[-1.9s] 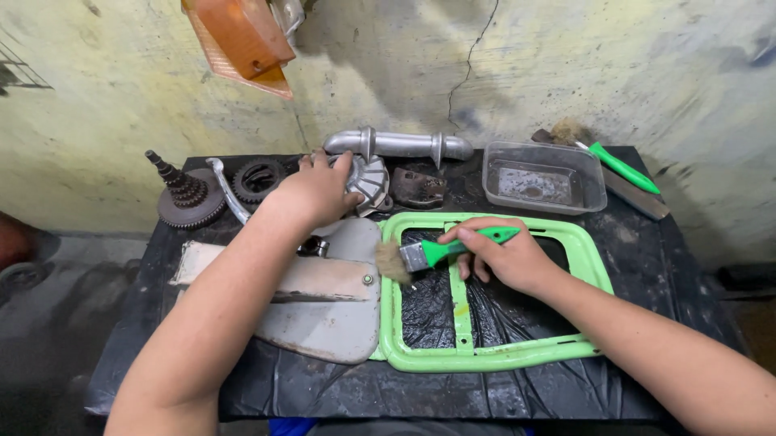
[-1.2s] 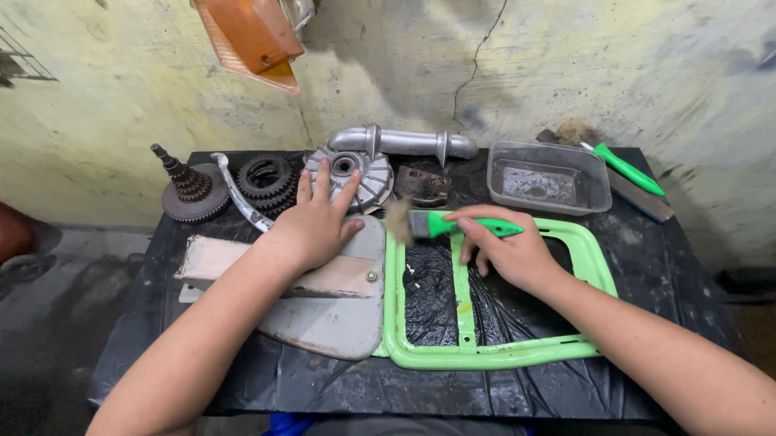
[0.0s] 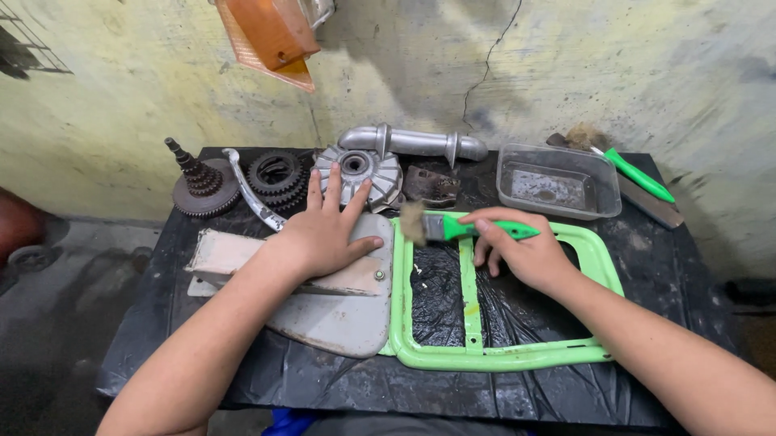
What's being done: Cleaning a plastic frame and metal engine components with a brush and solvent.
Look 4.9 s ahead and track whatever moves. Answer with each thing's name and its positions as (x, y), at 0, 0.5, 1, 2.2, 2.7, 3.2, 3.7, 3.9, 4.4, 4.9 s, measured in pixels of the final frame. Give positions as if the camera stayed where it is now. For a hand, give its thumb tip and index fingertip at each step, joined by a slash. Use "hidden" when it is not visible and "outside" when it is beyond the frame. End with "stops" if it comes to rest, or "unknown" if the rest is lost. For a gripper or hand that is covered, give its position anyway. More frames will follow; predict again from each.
green-handled paintbrush: (464, 228) (459, 263) (462, 244) (570, 207) (525, 207) (560, 162) (557, 161) (562, 145) (475, 165) (470, 171)
left hand: (381, 238)/(365, 185) (385, 239)/(377, 190) (389, 237)/(394, 223) (391, 247)/(405, 214) (399, 255)/(411, 227) (399, 254)/(404, 233) stops
right hand: (481, 225)/(466, 221) (469, 242)/(456, 255) (475, 231)/(461, 234) (586, 174)/(569, 199) (532, 183)/(520, 203) (564, 148)/(567, 161) (564, 147)/(558, 158) (579, 126)/(562, 137) (477, 150)/(478, 159) (471, 156)/(473, 171)

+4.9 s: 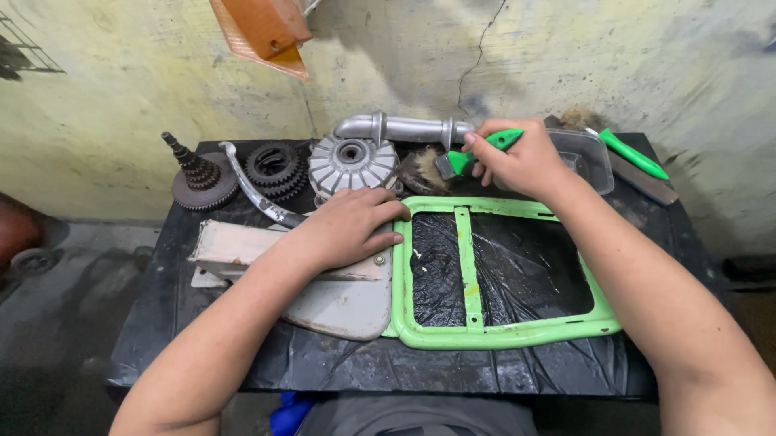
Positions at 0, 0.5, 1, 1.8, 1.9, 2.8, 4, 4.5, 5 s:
green-handled paintbrush: (468, 155) (474, 156) (516, 168) (528, 184) (506, 177) (527, 181) (499, 208) (498, 236) (513, 267)
left hand: (403, 237)/(404, 218) (403, 237)/(405, 217) (403, 239)/(403, 220) (403, 237)/(402, 219) (402, 239)/(402, 220) (402, 236)/(408, 181) (390, 218)/(368, 224) stops
right hand: (468, 140)/(470, 155) (466, 155)/(467, 153) (501, 166)/(506, 175) (504, 190)/(540, 216) (491, 178)/(482, 186) (518, 174)/(535, 191) (490, 219)/(468, 215) (488, 251)/(466, 248) (500, 292)/(476, 298)

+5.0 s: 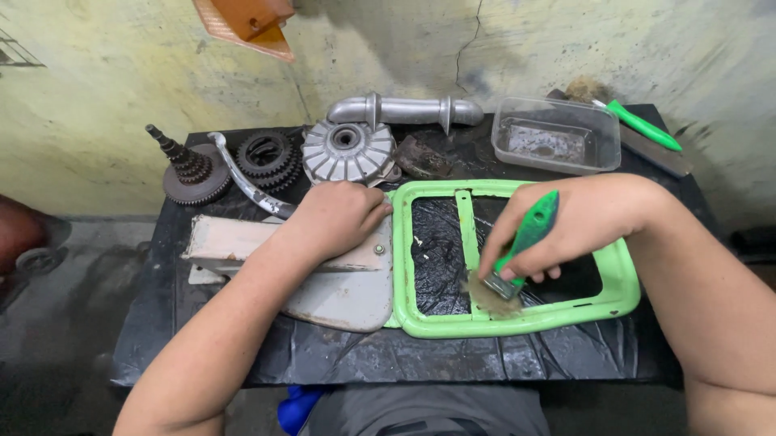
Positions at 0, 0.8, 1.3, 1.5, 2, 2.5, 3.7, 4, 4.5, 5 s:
green-handled paintbrush: (518, 252) (463, 264) (456, 264) (447, 214) (447, 224) (444, 227) (459, 176) (505, 156) (531, 153) (518, 157)
right hand: (504, 278)/(480, 284) (455, 291)/(429, 290) (448, 291)/(417, 285) (435, 230)/(414, 216) (436, 237)/(414, 229) (437, 243)/(412, 232) (448, 182)/(433, 175) (493, 151)/(522, 167) (516, 155)/(521, 171) (504, 167)/(492, 161)

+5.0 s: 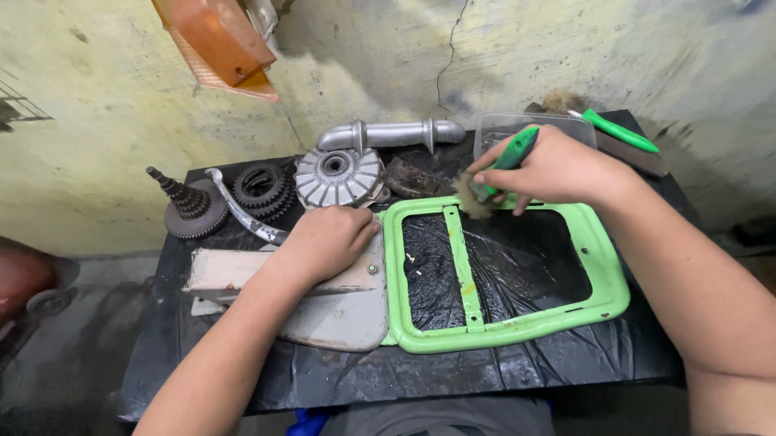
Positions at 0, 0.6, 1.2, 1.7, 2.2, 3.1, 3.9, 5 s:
green-handled paintbrush: (497, 172) (436, 188) (428, 207) (436, 196) (426, 207) (433, 207) (430, 266) (438, 215)
left hand: (374, 225)/(359, 233) (373, 227)/(358, 233) (368, 222)/(360, 227) (369, 221)/(362, 227) (369, 221)/(361, 226) (359, 218)/(360, 222) stops
right hand: (483, 183)/(473, 177) (425, 203)/(413, 185) (415, 217)/(405, 205) (421, 198)/(413, 188) (410, 204)/(401, 200) (417, 198)/(408, 195) (420, 277)/(400, 278) (420, 216)/(408, 212)

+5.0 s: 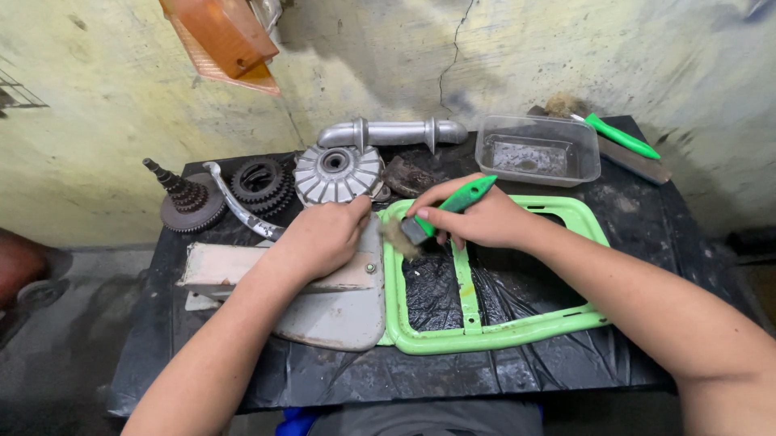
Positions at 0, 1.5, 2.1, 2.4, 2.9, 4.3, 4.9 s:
green-handled paintbrush: (438, 214) (437, 208) (440, 197) (436, 252) (434, 211) (437, 261) (443, 194)
right hand: (420, 215)/(408, 211) (421, 204)/(413, 202) (423, 193)/(411, 186) (423, 258)/(405, 253) (419, 217)/(407, 208) (420, 267)/(407, 260) (426, 184)/(419, 184)

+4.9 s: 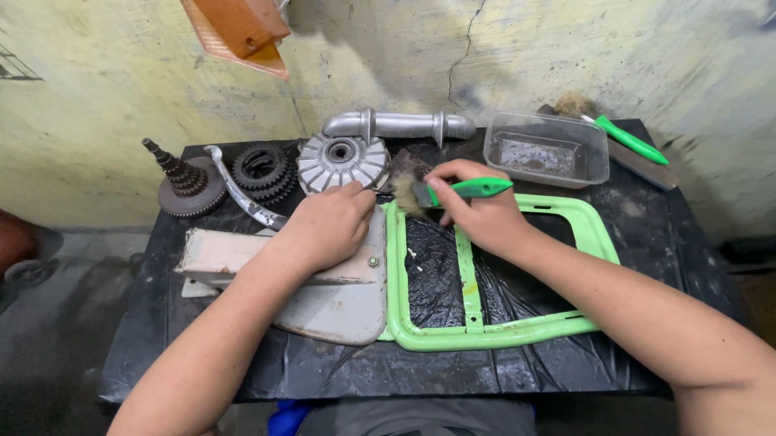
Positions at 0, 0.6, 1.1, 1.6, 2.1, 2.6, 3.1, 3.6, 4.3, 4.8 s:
green-handled paintbrush: (451, 191) (455, 185) (445, 205) (433, 224) (455, 197) (447, 250) (459, 194) (447, 239) (467, 195) (462, 190)
right hand: (434, 180)/(428, 179) (437, 170)/(432, 174) (427, 194)/(420, 199) (415, 211)/(402, 205) (433, 180)/(423, 175) (421, 271)/(417, 287) (436, 185)/(421, 191) (423, 260)/(416, 274) (443, 189)/(420, 185) (440, 183)/(442, 164)

